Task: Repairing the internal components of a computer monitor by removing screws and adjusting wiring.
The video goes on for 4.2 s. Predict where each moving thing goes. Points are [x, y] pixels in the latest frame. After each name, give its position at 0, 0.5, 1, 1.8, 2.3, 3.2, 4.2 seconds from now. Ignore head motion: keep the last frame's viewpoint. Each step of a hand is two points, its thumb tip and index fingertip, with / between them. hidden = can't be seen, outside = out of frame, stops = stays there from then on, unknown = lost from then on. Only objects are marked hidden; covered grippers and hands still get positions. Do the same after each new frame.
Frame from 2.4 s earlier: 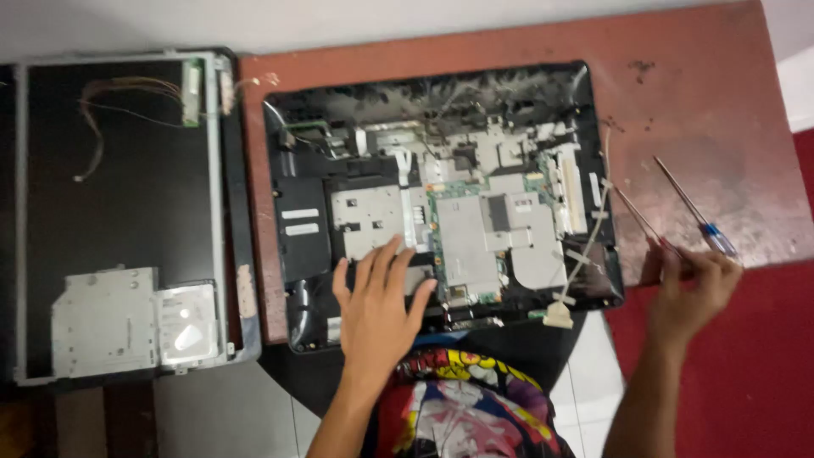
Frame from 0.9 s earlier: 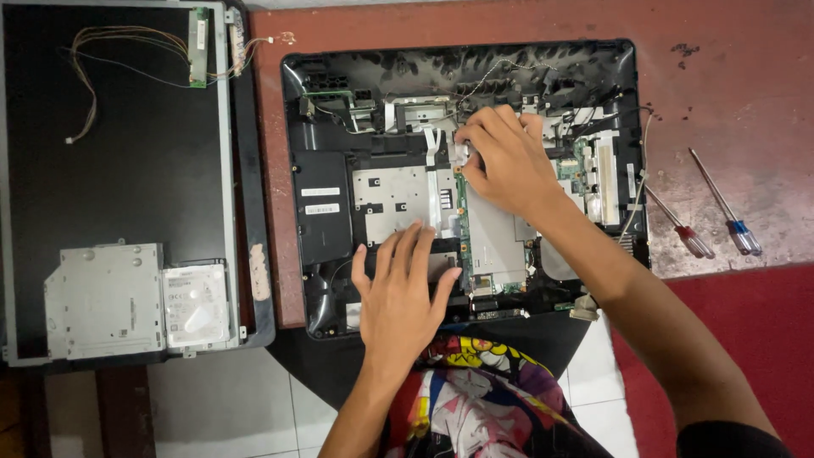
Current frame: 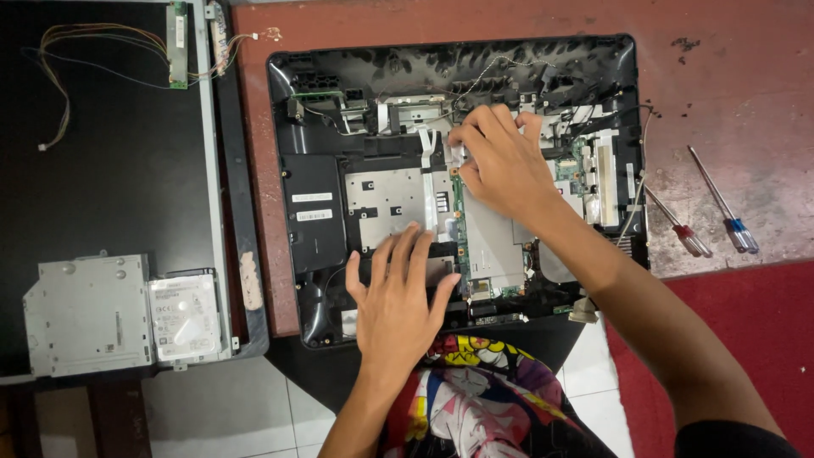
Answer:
right hand: [475, 160]/[460, 145] [473, 161]/[460, 145] [473, 162]/[460, 146] [476, 160]/[460, 147] [478, 157]/[460, 148] [484, 157]/[454, 143] [459, 162]/[482, 175]

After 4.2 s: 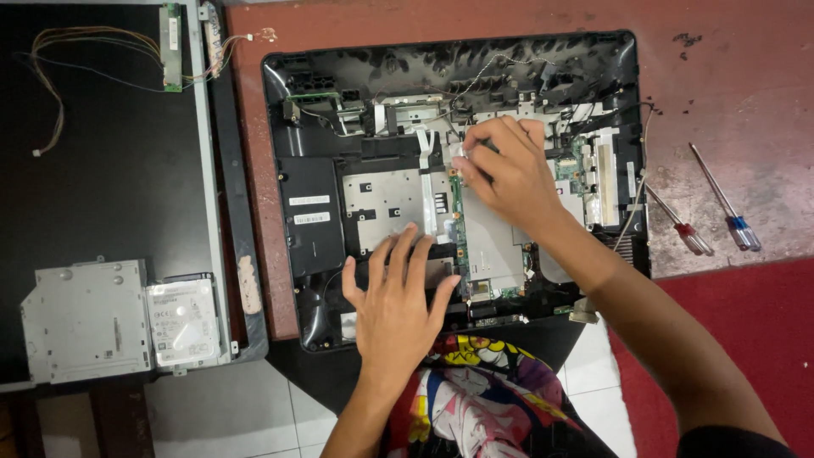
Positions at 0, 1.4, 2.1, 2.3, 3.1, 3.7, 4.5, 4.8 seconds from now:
left hand: [461, 275]/[428, 239] [452, 274]/[413, 244] [452, 273]/[412, 238] [453, 276]/[412, 235] [458, 278]/[415, 238] [458, 280]/[416, 231] [462, 277]/[416, 225] [443, 272]/[414, 227]
right hand: [453, 160]/[477, 173] [440, 223]/[440, 225] [427, 237]/[432, 238] [426, 235]/[431, 236] [440, 228]/[445, 231] [458, 254]/[428, 241] [463, 296]/[498, 236] [447, 298]/[473, 232]

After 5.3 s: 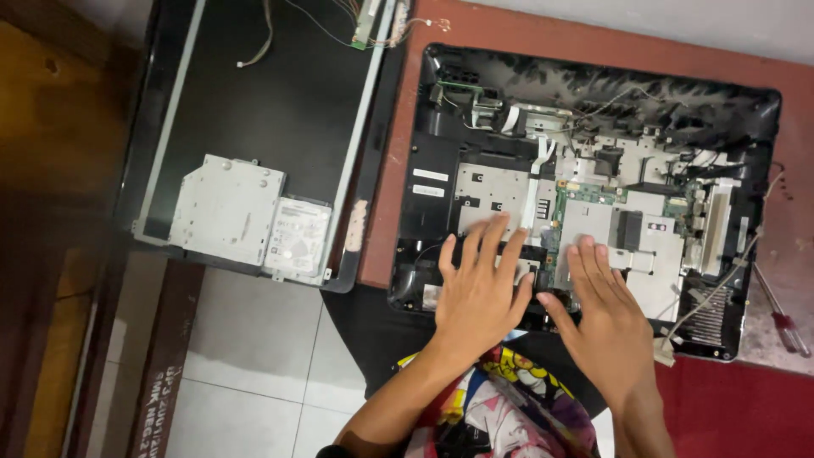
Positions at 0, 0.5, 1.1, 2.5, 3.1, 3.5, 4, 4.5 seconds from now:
small narrow green circuit board: [368, 18] [368, 18] [368, 18] [368, 18] [368, 18] [368, 18] [362, 20] outside
left hand: [528, 273]/[525, 233] [538, 282]/[519, 245] [545, 285]/[529, 246] [538, 276]/[529, 230] [540, 283]/[520, 233] [531, 282]/[520, 238] [529, 274]/[520, 238] [538, 295]/[538, 248]
right hand: [540, 300]/[571, 247] [554, 288]/[569, 245] [546, 293]/[569, 252] [556, 292]/[576, 250] [551, 242]/[555, 195] [418, 28]/[402, 15] outside/[373, 2] [531, 13]/outside

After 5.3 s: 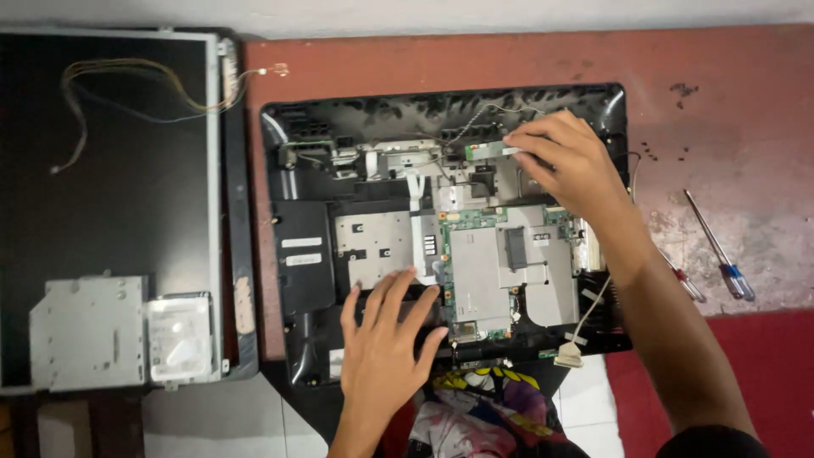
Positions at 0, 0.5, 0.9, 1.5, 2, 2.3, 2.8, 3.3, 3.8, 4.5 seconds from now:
red-handled screwdriver: [675, 271] [675, 271] [675, 271] [675, 271] [675, 271] [675, 271] [675, 271] [670, 267] [693, 238] [713, 239]
left hand: [444, 325]/[435, 290] [445, 324]/[435, 291] [447, 323]/[437, 289] [447, 327]/[436, 293] [448, 326]/[436, 291] [448, 326]/[436, 291] [453, 320]/[443, 288] [454, 323]/[443, 291] [468, 324]/[453, 299] [617, 133]/[645, 127]
right hand: [515, 153]/[507, 142] [517, 148]/[509, 142] [512, 156]/[502, 153] [512, 164]/[514, 129] [516, 167]/[514, 139] [512, 170]/[510, 138] [695, 143]/[701, 117] [686, 267]/[688, 263] [715, 244]/[725, 240] [743, 244]/[751, 241]

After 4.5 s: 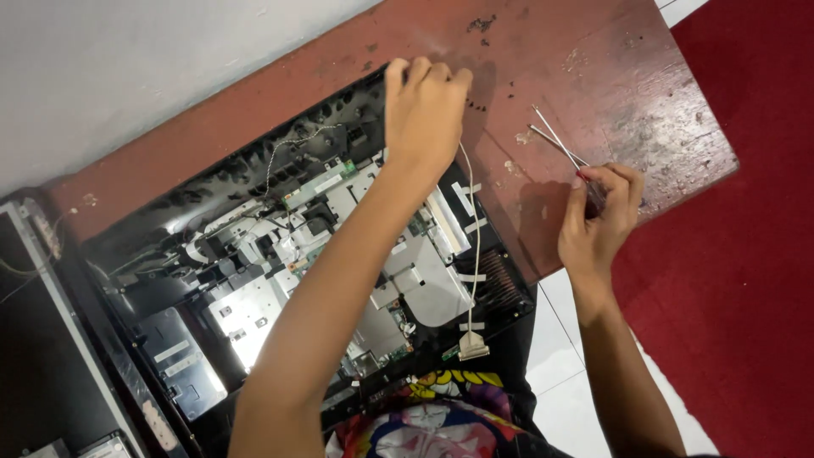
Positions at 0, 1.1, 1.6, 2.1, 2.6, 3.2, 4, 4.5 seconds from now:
red-handled screwdriver: [580, 169] [573, 176] [561, 263] [412, 379] [400, 380] [369, 350] [335, 315] [299, 191]
tiny black screw: hidden hidden [314, 427] [310, 430] [319, 409] [297, 369] [284, 341] hidden
left hand: [436, 109]/[458, 91] [383, 293]/[371, 279] [308, 423]/[295, 428] [313, 431]/[282, 433] [321, 411]/[293, 412] [298, 374]/[277, 372] [300, 340]/[240, 324] [310, 292]/[233, 251]
right hand: [584, 175]/[586, 171] [590, 181]/[590, 177] [590, 257]/[616, 267] [453, 363]/[477, 342] [442, 366]/[463, 344] [409, 341]/[429, 327] [369, 309]/[388, 290] [354, 160]/[370, 116]

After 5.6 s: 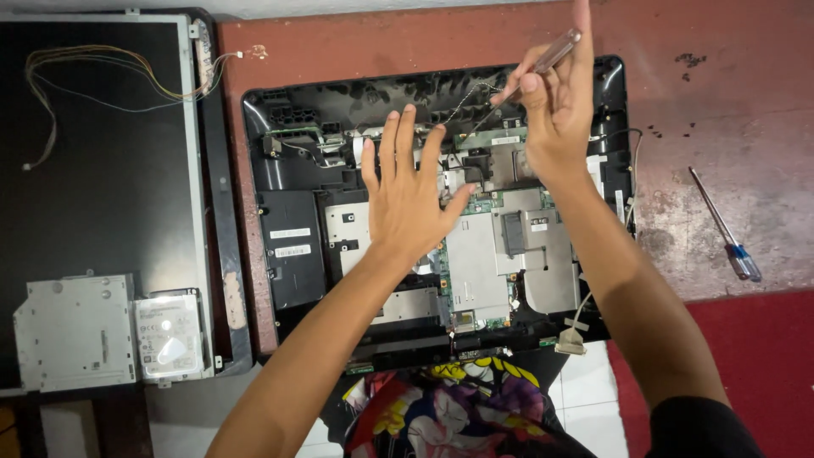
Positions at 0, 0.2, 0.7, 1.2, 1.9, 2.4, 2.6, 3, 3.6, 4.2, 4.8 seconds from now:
red-handled screwdriver: [506, 93] [502, 96] [499, 101] [497, 103] [468, 119] [470, 120] [469, 120] [470, 113] [467, 114] [469, 102] [465, 116]
right hand: [529, 71]/[584, 5] [524, 80]/[576, 13] [511, 89]/[553, 23] [505, 102]/[537, 34] [458, 134]/[461, 95] [460, 129]/[464, 95] [460, 129]/[464, 96] [455, 127]/[467, 95] [474, 120]/[459, 82] [467, 113]/[461, 82] [455, 130]/[449, 91]

